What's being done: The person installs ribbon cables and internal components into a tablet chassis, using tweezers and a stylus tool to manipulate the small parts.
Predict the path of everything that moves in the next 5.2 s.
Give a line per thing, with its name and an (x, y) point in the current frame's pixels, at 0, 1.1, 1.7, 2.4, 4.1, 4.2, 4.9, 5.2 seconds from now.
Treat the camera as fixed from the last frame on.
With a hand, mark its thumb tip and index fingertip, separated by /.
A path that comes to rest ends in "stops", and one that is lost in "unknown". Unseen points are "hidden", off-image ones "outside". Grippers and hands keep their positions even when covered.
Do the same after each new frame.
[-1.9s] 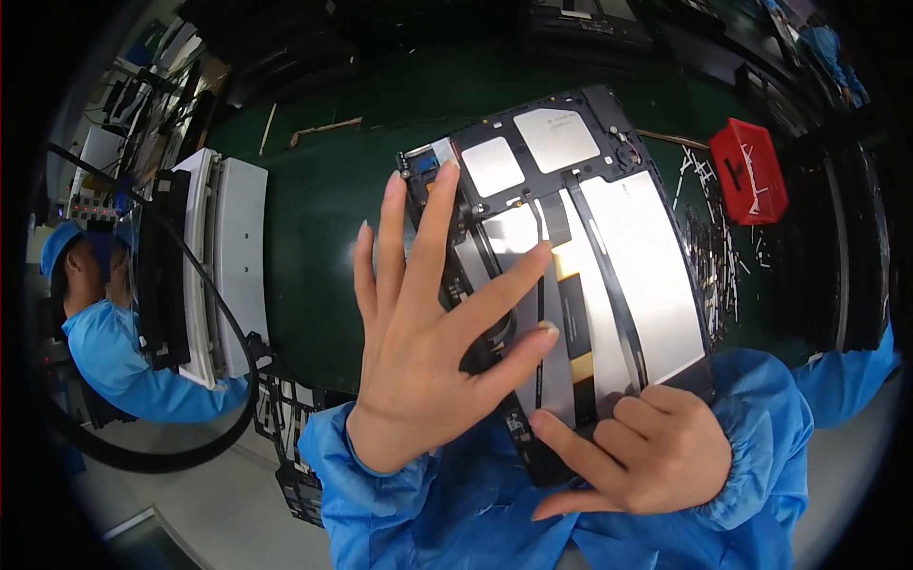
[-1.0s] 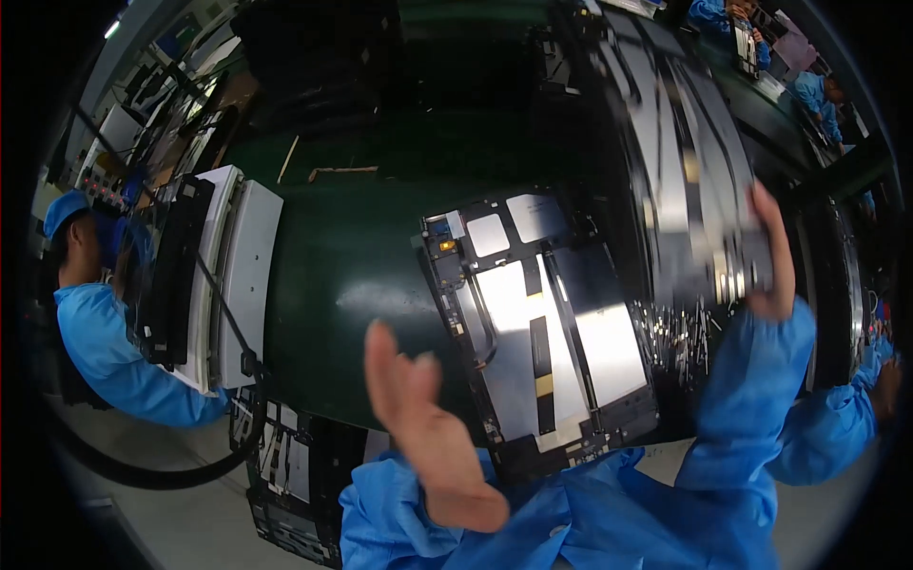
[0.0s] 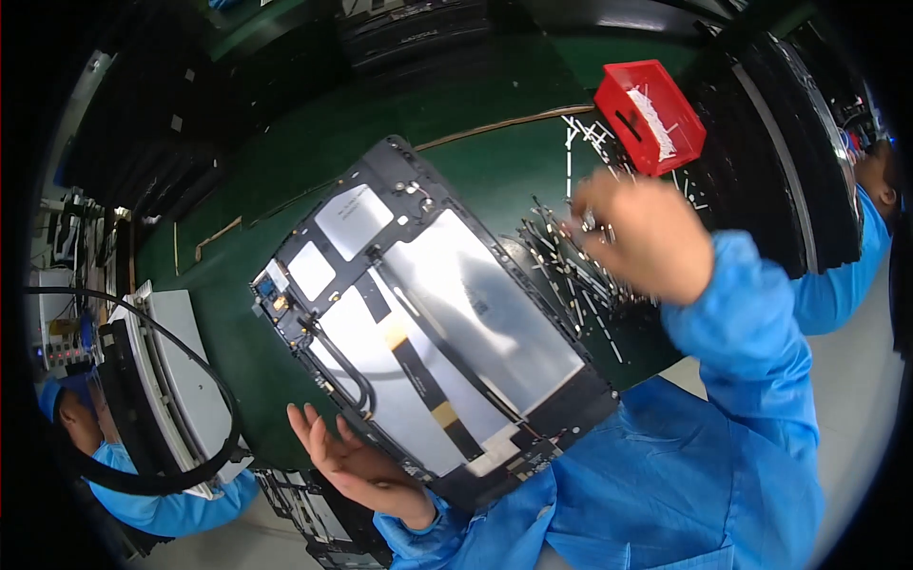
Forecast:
thin black ribbon cable: hidden (587, 431) (539, 424) (489, 357) (426, 506) (445, 489) (449, 477) outside
flat black stylus tool: hidden (626, 539) (540, 477) (476, 459) (465, 485) (470, 481) (524, 522) outside
left hand: (322, 479)/(311, 417) (551, 558)/(563, 544) (441, 540)/(443, 466) (394, 528)/(448, 482) (441, 498)/(430, 477) (444, 506)/(435, 485) (461, 501)/(446, 492) (474, 513)/(452, 512)
right hand: (577, 222)/(591, 203) (553, 554)/(533, 543) (480, 466)/(498, 451) (458, 447)/(462, 438) (454, 490)/(449, 471) (460, 480)/(457, 461) (477, 510)/(446, 496) (505, 542)/(478, 538)

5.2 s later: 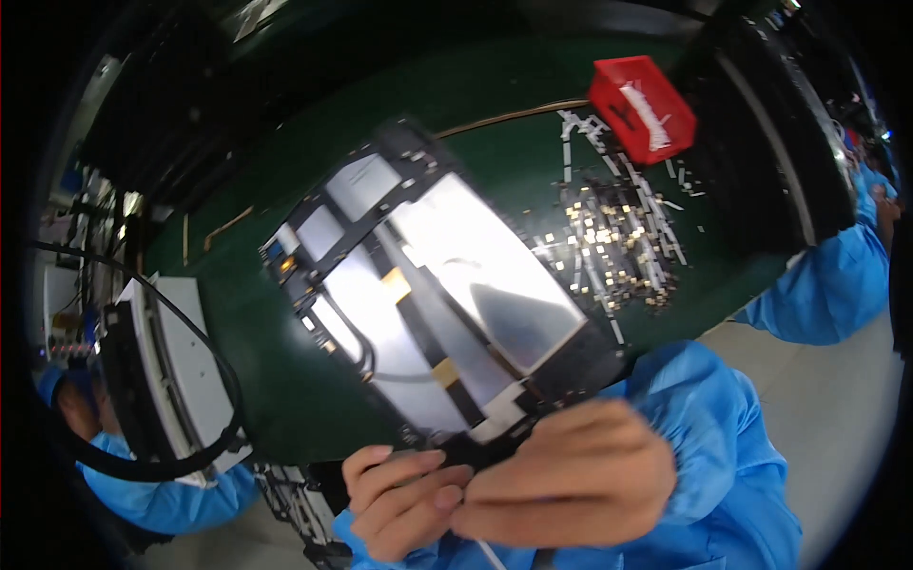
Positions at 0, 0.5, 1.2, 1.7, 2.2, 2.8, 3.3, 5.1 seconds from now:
thin black ribbon cable: (488, 551) (368, 508) (375, 417) (428, 377) (431, 382) (422, 332) (393, 334) hidden
flat black stylus tool: (542, 557) (527, 497) (509, 425) hidden hidden hidden hidden hidden
left hand: (471, 492)/(447, 487) (422, 445)/(389, 440) (414, 397)/(397, 392) (416, 356)/(406, 346) (420, 359)/(411, 349) (374, 473)/(373, 344) (376, 404)/(388, 302) unknown
right hand: (501, 512)/(471, 506) (679, 183)/(662, 146) (482, 442)/(453, 424) (490, 445)/(451, 432) (486, 449)/(448, 437) (474, 446)/(455, 433) (459, 488)/(441, 405) (476, 64)/(484, 57)

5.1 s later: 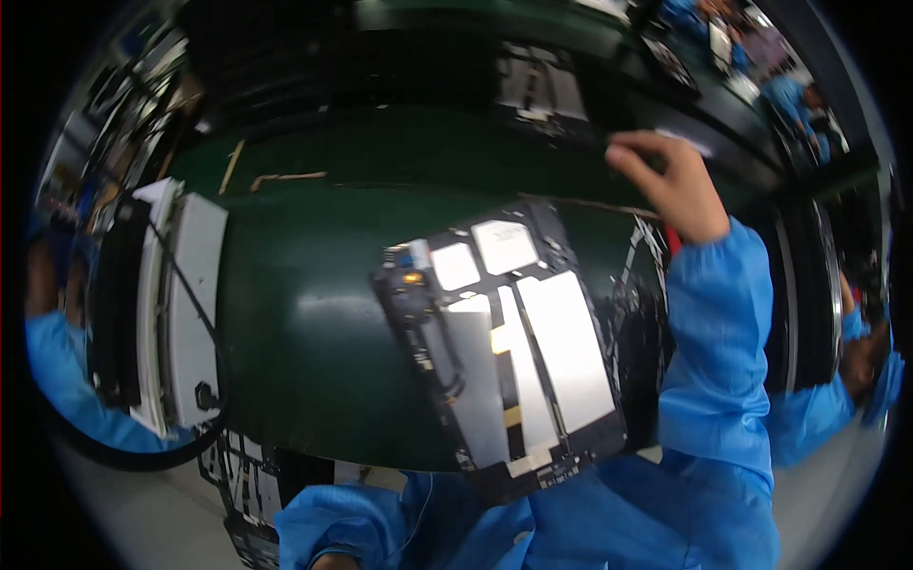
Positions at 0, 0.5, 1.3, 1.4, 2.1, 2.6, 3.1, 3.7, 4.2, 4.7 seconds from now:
thin black ribbon cable: hidden hidden (520, 505) (549, 514) (621, 417) (563, 415) (548, 367) (513, 372) (469, 380) (466, 487)
flat black stylus tool: hidden hidden (627, 513) (616, 516) (559, 485) (524, 464) (515, 458) (502, 462) (508, 468) (505, 481)
right hand: (618, 156)/(619, 149) (634, 365)/(638, 364) (567, 531)/(555, 512) (551, 535)/(538, 515) (529, 457)/(536, 446) (506, 466)/(510, 454) (508, 458)/(509, 445) (497, 465)/(502, 454) (490, 473)/(489, 454) (486, 482)/(498, 459)

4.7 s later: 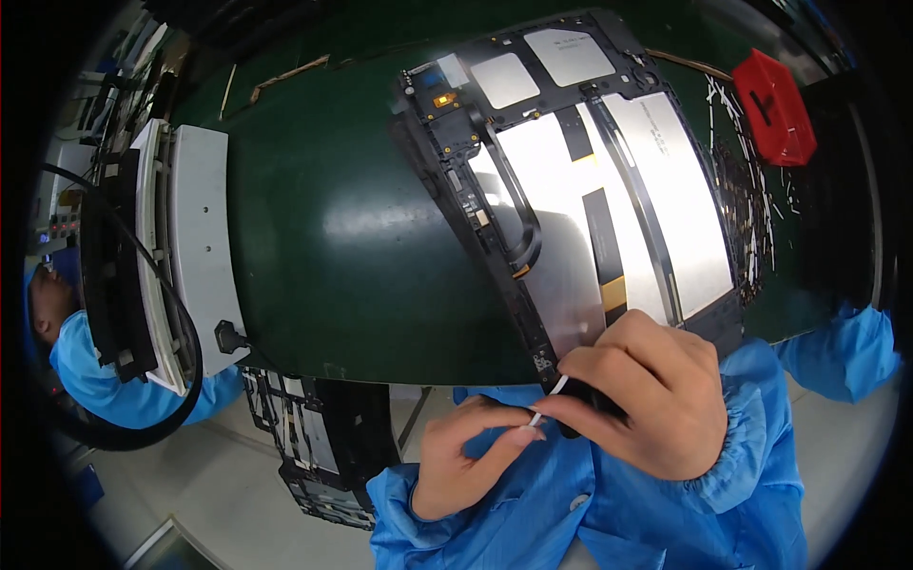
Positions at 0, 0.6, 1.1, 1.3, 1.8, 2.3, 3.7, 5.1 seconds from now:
black tablet chassis with silver panels: (585, 202) (585, 202) (585, 202) (585, 202) (585, 202) (585, 202) (585, 202) (700, 39)
thin black ribbon cable: (542, 410) (587, 511) (475, 490) (509, 403) (519, 323) (572, 297) (568, 247) (691, 62)
left hand: (532, 438)/(533, 413) (596, 434)/(585, 403) (561, 420)/(510, 405) (568, 356)/(553, 335) (559, 310)/(551, 298) (566, 265)/(565, 246) (574, 310)/(555, 222) (405, 238)/(383, 81)
right hand: (569, 403)/(586, 368) (658, 446)/(642, 440) (802, 125)/(801, 107) (736, 311)/(729, 244) (612, 390)/(599, 356) (607, 391)/(588, 362) (599, 397)/(594, 367) (803, 75)/(745, 56)

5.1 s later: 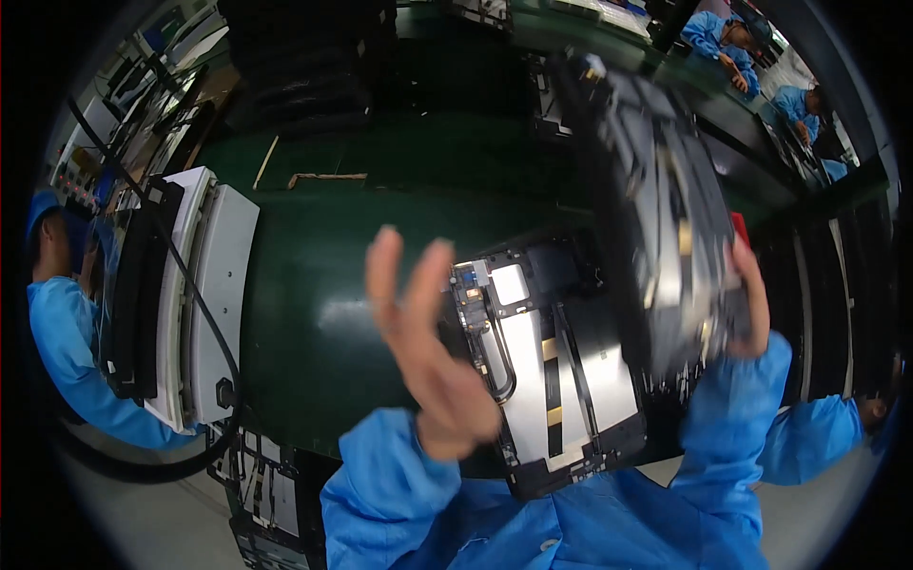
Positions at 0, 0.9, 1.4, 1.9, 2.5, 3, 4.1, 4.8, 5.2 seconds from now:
black tablet chassis with silver panels: (659, 221) (584, 106) (584, 106) (584, 106) hidden hidden hidden hidden hidden
thin black ribbon cable: hidden hidden hidden (684, 438) (608, 467) (605, 425) (542, 380) (498, 513) (516, 476)
flat black stylus tool: hidden hidden hidden hidden (637, 481) hidden (531, 465) (534, 496) (544, 502)
left hand: (458, 383)/(438, 257) (360, 269)/(364, 226) (371, 330)/(368, 288) (620, 503)/(622, 456) (547, 535)/(569, 532) (469, 510)/(506, 476) (498, 466)/(487, 456) (493, 478)/(486, 466) (499, 506)/(498, 493)
right hand: (738, 241)/(696, 224) (652, 145)/(652, 142) (645, 376)/(649, 372) (684, 432)/(686, 421) (581, 504)/(575, 493) (552, 458)/(563, 448) (538, 468)/(539, 451) (527, 493)/(522, 477) (531, 488)/(529, 472)

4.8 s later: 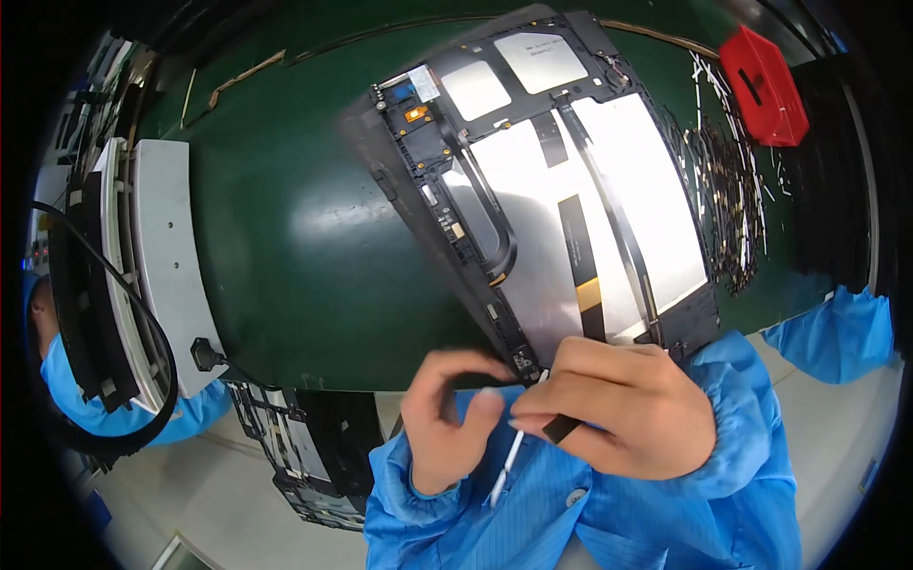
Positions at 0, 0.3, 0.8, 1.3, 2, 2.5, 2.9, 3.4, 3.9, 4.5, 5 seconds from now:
black tablet chassis with silver panels: (556, 207) (556, 207) (556, 207) (556, 207) (556, 207) (556, 207) (556, 207) (556, 207) (556, 207) (548, 206) outside
thin black ribbon cable: (511, 456) (537, 389) (553, 498) (501, 466) (533, 332) (542, 302) (542, 297) (537, 243) (529, 235) (526, 238) outside
flat black stylus tool: (561, 426) (577, 432) (619, 489) (623, 430) (621, 356) hidden hidden hidden (618, 320) hidden hidden
left hand: (505, 395)/(495, 377) (522, 428)/(518, 411) (551, 428)/(531, 398) (537, 396)/(520, 397) (521, 320)/(508, 307) (525, 274)/(535, 254) (532, 265)/(537, 251) (520, 283)/(503, 249) (524, 252)/(505, 180) (522, 372)/(435, 282) (284, 189)/(297, 76)
right hand: (552, 419)/(540, 400) (557, 409)/(551, 389) (592, 449)/(573, 446) (798, 109)/(797, 96) (584, 378)/(567, 351) (581, 381)/(558, 355) (583, 381)/(560, 359) (579, 379)/(570, 364) (553, 434)/(559, 339) (660, 255)/(662, 190) outside

